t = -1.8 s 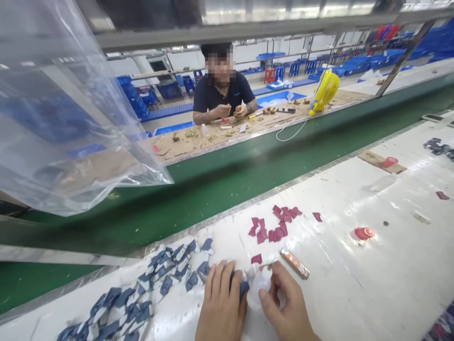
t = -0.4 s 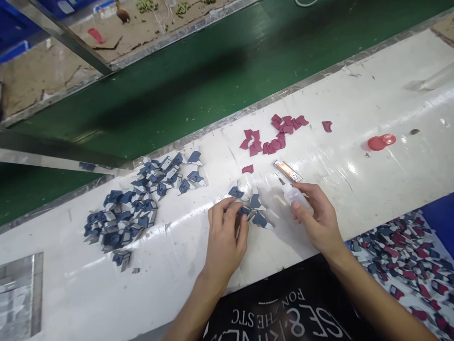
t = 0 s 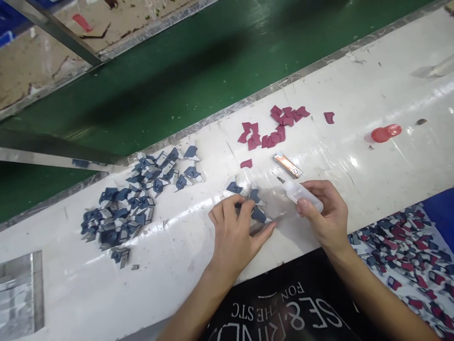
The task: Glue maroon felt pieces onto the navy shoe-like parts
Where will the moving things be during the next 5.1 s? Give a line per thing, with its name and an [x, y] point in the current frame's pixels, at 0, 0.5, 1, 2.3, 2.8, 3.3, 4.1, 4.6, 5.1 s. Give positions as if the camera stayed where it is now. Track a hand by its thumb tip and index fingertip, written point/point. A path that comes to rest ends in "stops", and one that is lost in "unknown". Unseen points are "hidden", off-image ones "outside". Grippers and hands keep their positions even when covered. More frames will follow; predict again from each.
translucent glue bottle: [302, 195] [301, 192] [303, 191] [315, 205] [327, 202] [348, 208] [312, 227] [321, 233] [335, 219]
navy and grey shoe-like part: [259, 215] [275, 221] [300, 210] stops
navy and grey shoe-like part: [254, 196] [254, 196] [254, 196] [254, 196] [271, 196] [271, 215] [276, 221] [277, 221] [274, 217]
navy and grey shoe-like part: [238, 207] [245, 209] [252, 212] [236, 207] stops
left hand: [268, 219]/[254, 204] [275, 225]/[273, 220] [262, 204]/[251, 193] [238, 217]/[249, 203] [279, 206]/[267, 195] [274, 220]/[272, 215] [282, 228]/[274, 223] [282, 227]/[274, 224] [278, 226]/[270, 216]
right hand: [294, 198]/[300, 188] [299, 193]/[300, 186] [302, 191]/[302, 185] [300, 201]/[302, 197] [315, 205]/[322, 188] [335, 210]/[326, 199] [298, 227]/[301, 221] [304, 232]/[307, 223] [322, 221]/[320, 215]

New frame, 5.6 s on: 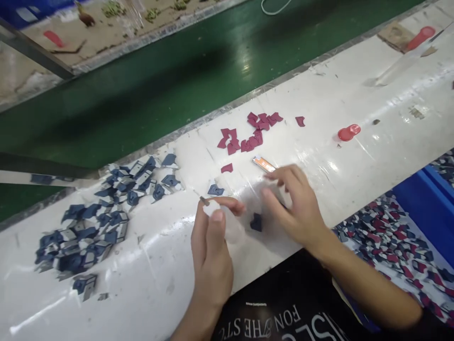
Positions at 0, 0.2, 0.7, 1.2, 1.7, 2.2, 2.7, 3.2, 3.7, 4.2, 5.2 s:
translucent glue bottle: [221, 217] [226, 208] [232, 201] [235, 201] [235, 199] [236, 199] [237, 200] [237, 202] [239, 202] stops
orange and silver nail clipper: [265, 165] [262, 168] [267, 186] [265, 186] [265, 184] [265, 186] [266, 187] stops
left hand: [223, 207]/[233, 203] [225, 193]/[235, 193] [244, 186]/[254, 192] [250, 188]/[257, 195] [251, 186]/[261, 188] [251, 187]/[262, 188] [252, 189]/[262, 192] [253, 190]/[263, 190] [255, 190]/[264, 190] stops
right hand: [262, 191]/[260, 180] [257, 166]/[260, 169] [254, 167]/[268, 201] [256, 172]/[266, 198] [255, 169]/[265, 196] [257, 172]/[264, 197] [257, 174]/[265, 198] [258, 174]/[265, 199] [259, 174]/[267, 198] stops

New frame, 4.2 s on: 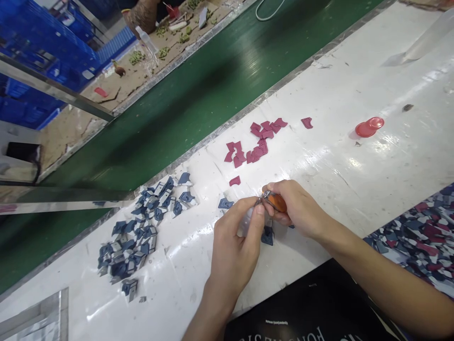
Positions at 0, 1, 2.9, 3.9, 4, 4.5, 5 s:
translucent glue bottle: [246, 219] [247, 219] [248, 239] [323, 237] [326, 237] [309, 249] [302, 247]
orange and silver nail clipper: [277, 202] [276, 201] [311, 176] [315, 177] stops
navy and grey shoe-like part: [267, 235] [267, 235] [267, 235] [264, 216] [264, 214] [277, 220] [279, 221]
left hand: [261, 206]/[272, 205] [260, 207]/[271, 206] [235, 233]/[246, 219] unknown
right hand: [266, 187]/[275, 213] [266, 189]/[274, 213] [315, 190]/[324, 170] [324, 244]/[310, 224] [329, 245]/[315, 232] [294, 247]/[298, 242] [289, 243]/[293, 241]

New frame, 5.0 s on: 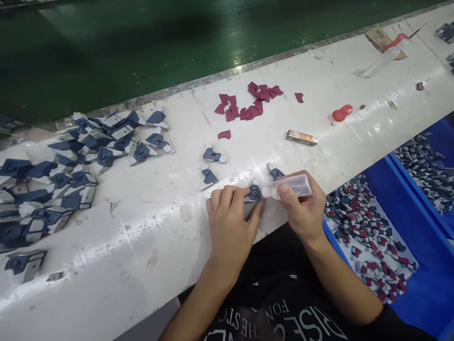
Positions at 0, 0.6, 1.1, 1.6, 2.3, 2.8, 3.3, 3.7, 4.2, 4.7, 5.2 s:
translucent glue bottle: [289, 188] [294, 192] [298, 186] [293, 174] [289, 177] [291, 181] [290, 179] [303, 173] [312, 178] [280, 205] [270, 203]
navy and grey shoe-like part: [209, 177] [209, 177] [209, 177] [209, 177] [209, 177] [209, 177] [209, 177] [209, 177] [210, 186] [237, 210] [237, 212]
left hand: [259, 200]/[252, 195] [259, 200]/[252, 196] [260, 201]/[253, 195] [258, 200]/[253, 195] [258, 200]/[253, 196] [257, 199]/[252, 196] [258, 198]/[252, 195] [260, 193]/[252, 188] [221, 189]/[210, 184] [244, 214]/[237, 211] [244, 215]/[237, 213]
right hand: [279, 183]/[280, 186] [280, 188]/[283, 191] [285, 180]/[290, 191] [282, 169]/[289, 181] [277, 172]/[283, 180] [276, 177]/[281, 183] [277, 176]/[282, 184] [294, 167]/[292, 174] [309, 171]/[305, 178] [268, 202]/[273, 202] [256, 203]/[265, 201]

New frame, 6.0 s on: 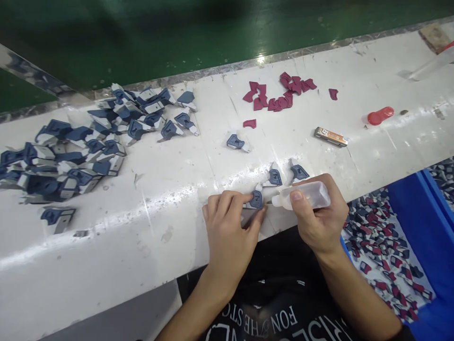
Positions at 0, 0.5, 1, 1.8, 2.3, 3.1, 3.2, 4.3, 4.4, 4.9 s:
translucent glue bottle: [304, 197] [300, 187] [298, 187] [296, 189] [296, 184] [369, 177] [375, 177] [332, 198] [331, 198] [331, 202]
navy and grey shoe-like part: [299, 172] [299, 172] [299, 172] [299, 172] [299, 172] [299, 172] [299, 172] [286, 201] stops
navy and grey shoe-like part: [255, 200] [256, 199] [256, 200] [256, 200] [255, 199] [245, 184] [250, 185] stops
left hand: [260, 206]/[255, 202] [260, 206]/[255, 201] [260, 206]/[255, 201] [260, 206]/[255, 202] [259, 206]/[255, 202] [256, 193]/[246, 180] [271, 189]/[261, 173] [284, 210]/[282, 200] stops
right hand: [290, 191]/[298, 196] [288, 180]/[295, 187] [285, 181]/[294, 187] [283, 182]/[289, 190] [285, 177]/[292, 190] [375, 165]/[356, 181] [386, 164]/[363, 181] [317, 193]/[322, 197] [317, 193]/[321, 197] [317, 197]/[322, 202]

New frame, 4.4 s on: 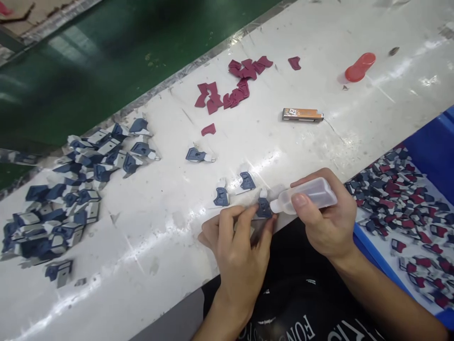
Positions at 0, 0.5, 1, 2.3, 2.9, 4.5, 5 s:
translucent glue bottle: [306, 197] [306, 202] [316, 198] [304, 189] [306, 199] [211, 149] [211, 149]
right hand: [288, 195]/[295, 197] [287, 200]/[297, 203] [295, 193]/[307, 200] [290, 183]/[298, 189] [287, 196]/[294, 195] [244, 136]/[225, 144] [280, 169]/[266, 172]

